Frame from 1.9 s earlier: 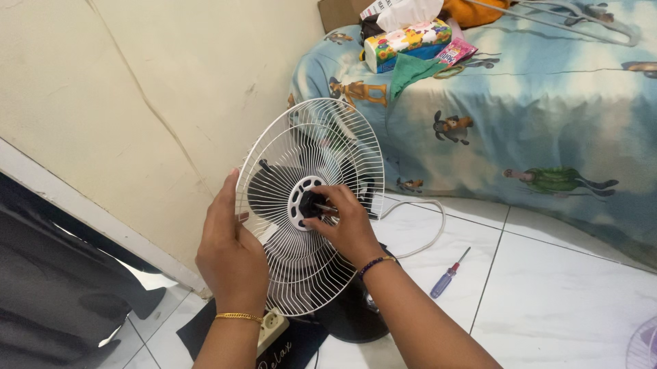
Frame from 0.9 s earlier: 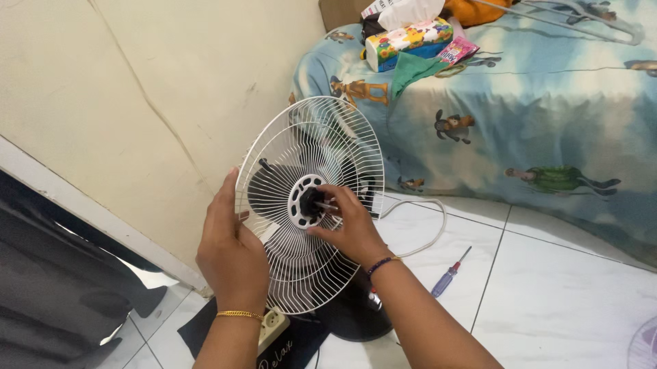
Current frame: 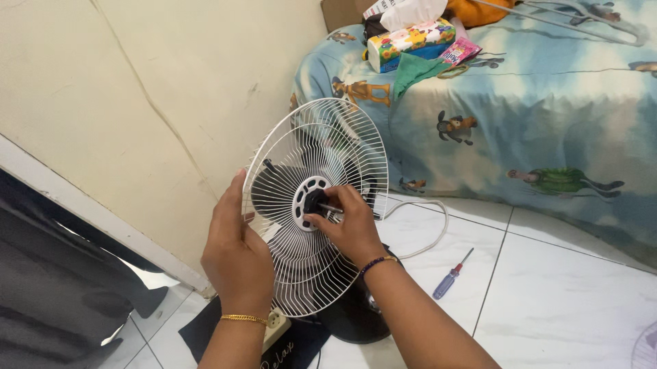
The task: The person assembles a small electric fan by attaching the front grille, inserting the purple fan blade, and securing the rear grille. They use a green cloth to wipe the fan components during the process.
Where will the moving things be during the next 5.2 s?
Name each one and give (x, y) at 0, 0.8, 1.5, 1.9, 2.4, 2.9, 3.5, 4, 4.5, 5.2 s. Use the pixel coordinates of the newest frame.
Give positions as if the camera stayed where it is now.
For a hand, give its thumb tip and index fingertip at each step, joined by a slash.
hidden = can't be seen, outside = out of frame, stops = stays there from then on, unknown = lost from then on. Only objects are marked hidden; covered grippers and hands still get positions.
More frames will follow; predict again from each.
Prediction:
left hand: (241, 222)/(240, 167) (242, 223)/(241, 170) (244, 219)/(242, 168) (253, 208)/(246, 171) (260, 206)/(251, 171) (262, 205)/(251, 173) (264, 207)/(254, 174) (257, 204)/(247, 172) (260, 203)/(252, 173) (261, 204)/(252, 173)
right hand: (307, 218)/(326, 195) (311, 225)/(322, 192) (306, 214)/(328, 202) (310, 214)/(333, 204) (315, 201)/(334, 212) (311, 217)/(334, 193) (329, 190)/(340, 196) (314, 219)/(325, 184) (313, 215)/(320, 188) (311, 213)/(322, 184)

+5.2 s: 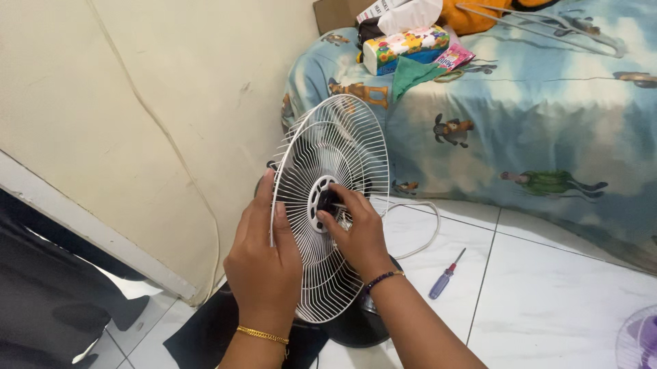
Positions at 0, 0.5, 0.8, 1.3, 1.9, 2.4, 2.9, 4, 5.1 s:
purple fan blade: hidden outside outside outside outside outside outside outside (477, 230)
left hand: (279, 205)/(269, 172) (281, 206)/(272, 172) (282, 206)/(273, 172) (279, 207)/(265, 173) (283, 200)/(259, 165) (477, 225)/(489, 182) (578, 306)/(585, 267) (575, 285)/(584, 256) (362, 161)/(351, 124)
right hand: (320, 214)/(331, 184) (320, 214)/(331, 190) (321, 212)/(332, 188) (328, 239)/(348, 174) (374, 211)/(375, 194) (479, 202)/(466, 193) outside outside (520, 193)/(483, 169)

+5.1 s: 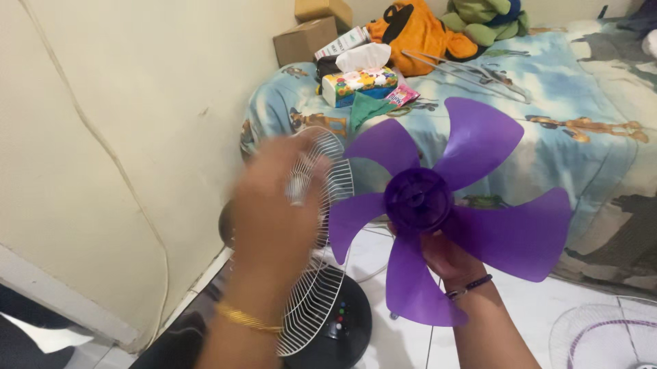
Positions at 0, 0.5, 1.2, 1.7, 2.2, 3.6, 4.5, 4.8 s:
electric fan with white wire grille: (303, 241) (303, 241) (303, 241) (294, 238) (294, 238) (307, 237) (310, 241) (317, 239)
purple fan blade: (419, 202) (467, 199) (457, 213) (341, 250) (305, 247) (273, 243) (277, 234) (286, 230)
left hand: (329, 169)/(319, 139) (455, 238)/(445, 188) (404, 211)/(385, 152) (293, 200)/(273, 152) (287, 189)/(273, 151) (253, 208)/(278, 171) (244, 214)/(281, 170) (256, 215)/(287, 162)
right hand: (450, 204)/(422, 185) (477, 208)/(450, 192) (471, 214)/(445, 196) (369, 255)/(367, 223) (378, 230)/(363, 240) (366, 224)/(358, 240) (366, 226)/(358, 232) (369, 223)/(358, 233)

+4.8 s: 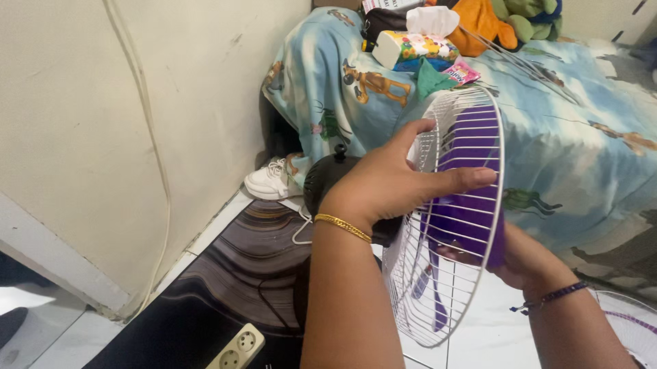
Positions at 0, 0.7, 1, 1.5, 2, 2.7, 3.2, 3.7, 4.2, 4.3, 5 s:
electric fan with white wire grille: (431, 217) (436, 218) (437, 219) (441, 218) (442, 217) (444, 218) (447, 216) (449, 217) (447, 218) (448, 218) (452, 221)
purple fan blade: (462, 205) (467, 204) (470, 204) (473, 206) (471, 208) (487, 214) (485, 210) (482, 210) (477, 209) (477, 209) (474, 215)
left hand: (485, 183)/(428, 120) (493, 188)/(431, 123) (488, 186)/(434, 124) (487, 183)/(432, 123) (487, 183)/(435, 125) (488, 180)/(425, 132) (491, 178)/(429, 132) (490, 180)/(430, 131) (491, 180)/(429, 133) (492, 181)/(430, 132) (499, 186)/(433, 130)
right hand: (479, 205)/(447, 214) (464, 221)/(446, 224) (470, 218)/(451, 223) (475, 209)/(453, 228) (463, 226)/(444, 218) (486, 228)/(465, 218) (493, 206)/(462, 218) (482, 208)/(457, 217) (480, 208)/(455, 215) (483, 209)/(457, 207) (470, 210)/(447, 215)

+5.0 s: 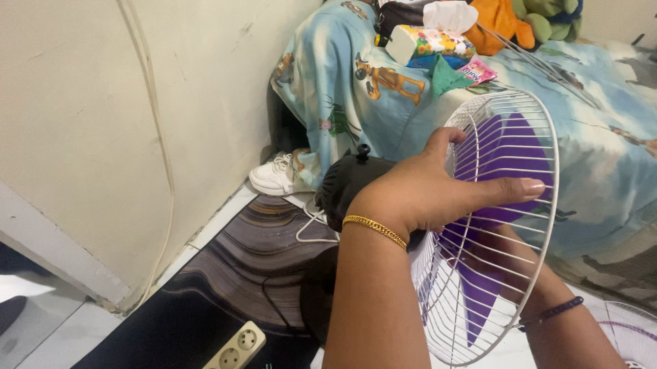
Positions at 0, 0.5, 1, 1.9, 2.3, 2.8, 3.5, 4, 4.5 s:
electric fan with white wire grille: (465, 228) (461, 227) (453, 227) (423, 217) (402, 197) (402, 197) (402, 197) (402, 197) (410, 215)
purple fan blade: (481, 221) (479, 222) (476, 218) (428, 226) (401, 207) stops
small black blade cap: hidden hidden hidden hidden outside outside outside (613, 244) (565, 227)
left hand: (530, 197)/(453, 134) (528, 197)/(449, 137) (525, 194)/(447, 137) (522, 175)/(540, 86) outside (616, 286)/(634, 265) (599, 288)/(610, 270) outside (588, 181)/(563, 156)
right hand: (483, 217)/(458, 221) (465, 234)/(452, 214) (454, 248)/(444, 217) (458, 240)/(462, 180) (533, 234)/(521, 219) outside/(642, 360) outside (574, 244)/(574, 233) (498, 225)/(484, 203)

